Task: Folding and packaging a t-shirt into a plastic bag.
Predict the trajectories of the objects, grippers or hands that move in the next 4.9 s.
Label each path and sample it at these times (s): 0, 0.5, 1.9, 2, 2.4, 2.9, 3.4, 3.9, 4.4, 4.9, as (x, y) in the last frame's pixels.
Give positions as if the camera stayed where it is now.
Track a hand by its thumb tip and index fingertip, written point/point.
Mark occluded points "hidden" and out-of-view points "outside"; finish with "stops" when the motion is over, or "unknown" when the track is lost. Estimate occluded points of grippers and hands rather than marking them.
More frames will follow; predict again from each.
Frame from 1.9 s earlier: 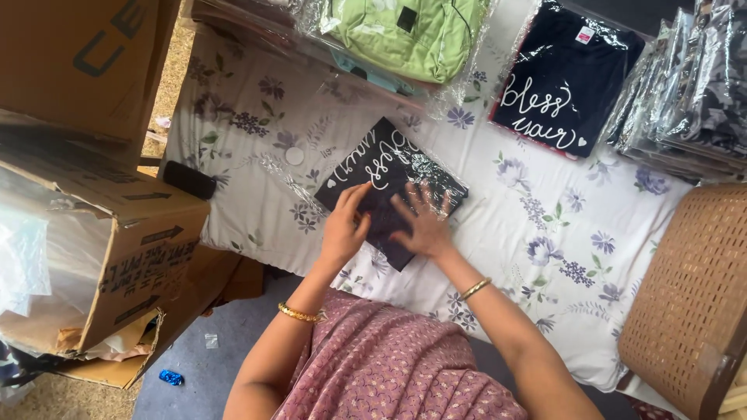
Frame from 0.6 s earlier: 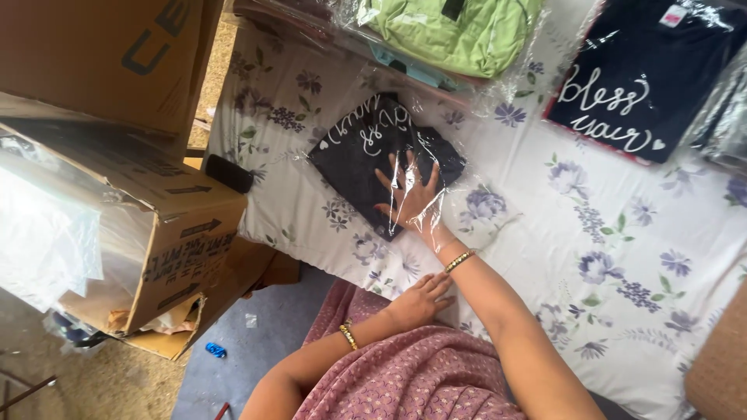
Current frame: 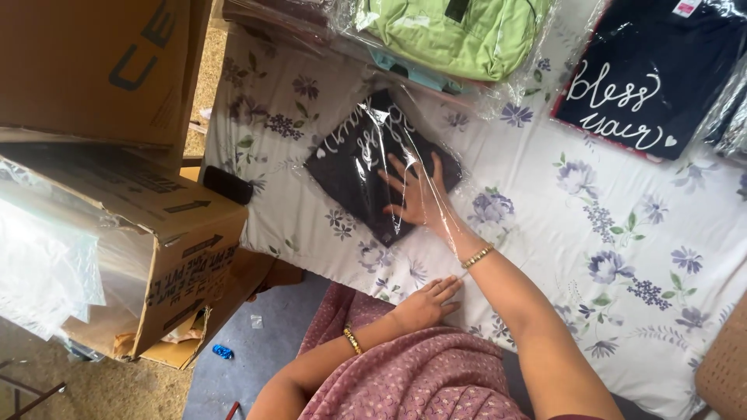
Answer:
folded navy t-shirt with white lettering: (383, 165) (384, 167) (383, 166) (383, 166) (382, 165) (382, 166) (379, 166) (380, 163) (433, 181) (506, 207)
clear plastic bag: (394, 183) (394, 184) (393, 185) (393, 185) (393, 184) (393, 185) (394, 185) (397, 182) (436, 196) (498, 222)
left hand: (444, 317)/(457, 303) (443, 316)/(457, 304) (445, 317)/(459, 309) (445, 318)/(459, 309) (447, 321)/(460, 311) (446, 319)/(460, 310) (448, 323)/(458, 314) (356, 230)/(330, 216) (390, 230)/(384, 215) (456, 220)/(461, 190)
right hand: (384, 207)/(382, 167) (364, 178)/(362, 141) (376, 178)/(380, 148) (376, 172)/(377, 145) (368, 162)/(369, 129) (357, 164)/(357, 125) (390, 222)/(381, 183) (527, 198)/(523, 191) (516, 252)/(516, 255) (530, 255)/(549, 235)

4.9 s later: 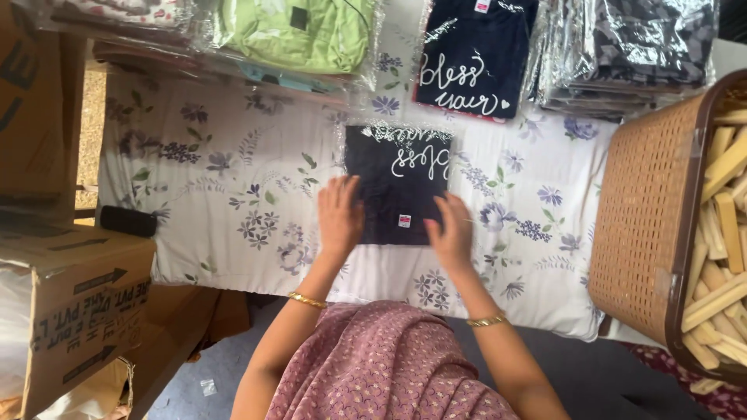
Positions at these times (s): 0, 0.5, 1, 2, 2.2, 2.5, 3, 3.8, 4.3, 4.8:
folded navy t-shirt with white lettering: (397, 186) (395, 185) (402, 170) (402, 169) (400, 168) (399, 167) (398, 171) (401, 163) stops
clear plastic bag: (396, 201) (395, 200) (403, 187) (405, 188) (402, 188) stops
left hand: (360, 207)/(354, 179) (335, 213)/(324, 194) (350, 222)/(343, 206) (393, 262)/(395, 260) (393, 262)/(394, 260) (390, 261)/(389, 258) (388, 265)/(391, 262) (385, 271)/(391, 268) (379, 275)/(390, 270) (354, 247)/(357, 241)
right hand: (431, 223)/(439, 201) (451, 231)/(462, 217) (457, 225)/(462, 214) (386, 211)/(398, 187) (374, 185)/(400, 160) (369, 207)/(370, 192) (358, 231)/(353, 201) (371, 211)/(375, 179) (371, 207)/(379, 175) (453, 273)/(448, 270)

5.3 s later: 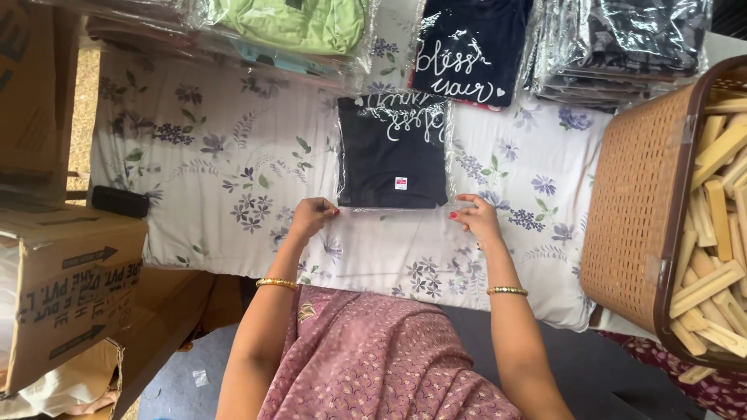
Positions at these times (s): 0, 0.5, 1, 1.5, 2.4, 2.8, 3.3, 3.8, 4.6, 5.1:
folded navy t-shirt with white lettering: (392, 152) (391, 140) (391, 163) (392, 174) (401, 181) (408, 182) (406, 180) (407, 179) (405, 183) (401, 184)
clear plastic bag: (393, 168) (390, 151) (390, 168) (392, 177) (401, 183) (408, 182) (407, 180) (407, 179) (405, 183) (401, 183)
left hand: (337, 211)/(335, 214) (328, 190)/(325, 174) (328, 211)/(326, 211) (333, 192)/(328, 185) (346, 188)/(342, 184) (389, 176)/(392, 145) (399, 175)/(403, 144) (400, 174)/(403, 143) (402, 161)/(405, 130) (399, 160)/(401, 127)
right hand: (451, 215)/(455, 200) (458, 194)/(462, 178) (453, 218)/(456, 218) (442, 204)/(449, 194) (447, 202)/(451, 198) (417, 185)/(432, 160) (408, 183)/(424, 156) (408, 182)/(424, 155) (408, 163)/(423, 136) (412, 167)/(427, 136)

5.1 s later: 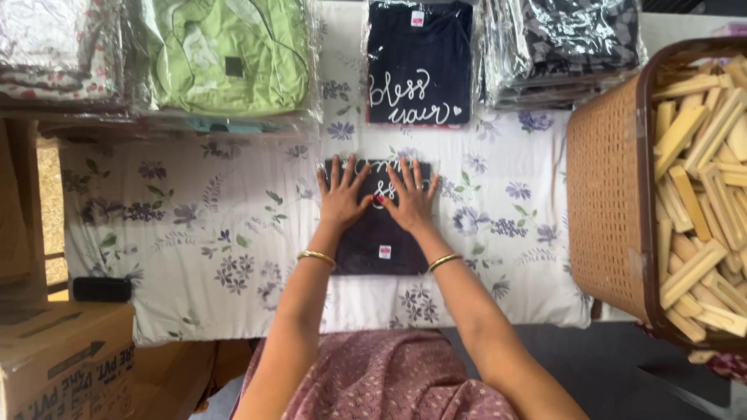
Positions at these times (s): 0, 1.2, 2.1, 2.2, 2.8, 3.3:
folded navy t-shirt with white lettering: (377, 217) (381, 216) (384, 219) (386, 218) (388, 226) (438, 151)
clear plastic bag: (377, 217) (381, 216) (384, 219) (386, 218) (388, 226) (438, 151)
left hand: (370, 194)/(365, 162) (328, 227)/(324, 238) (331, 231)/(312, 223) (332, 230)/(326, 237) (334, 236)/(333, 235) (372, 176)/(375, 170)
right hand: (385, 197)/(394, 164) (439, 235)/(441, 238) (436, 251)/(446, 237) (438, 260)/(448, 246) (440, 259)/(437, 257) (489, 192)/(486, 181)

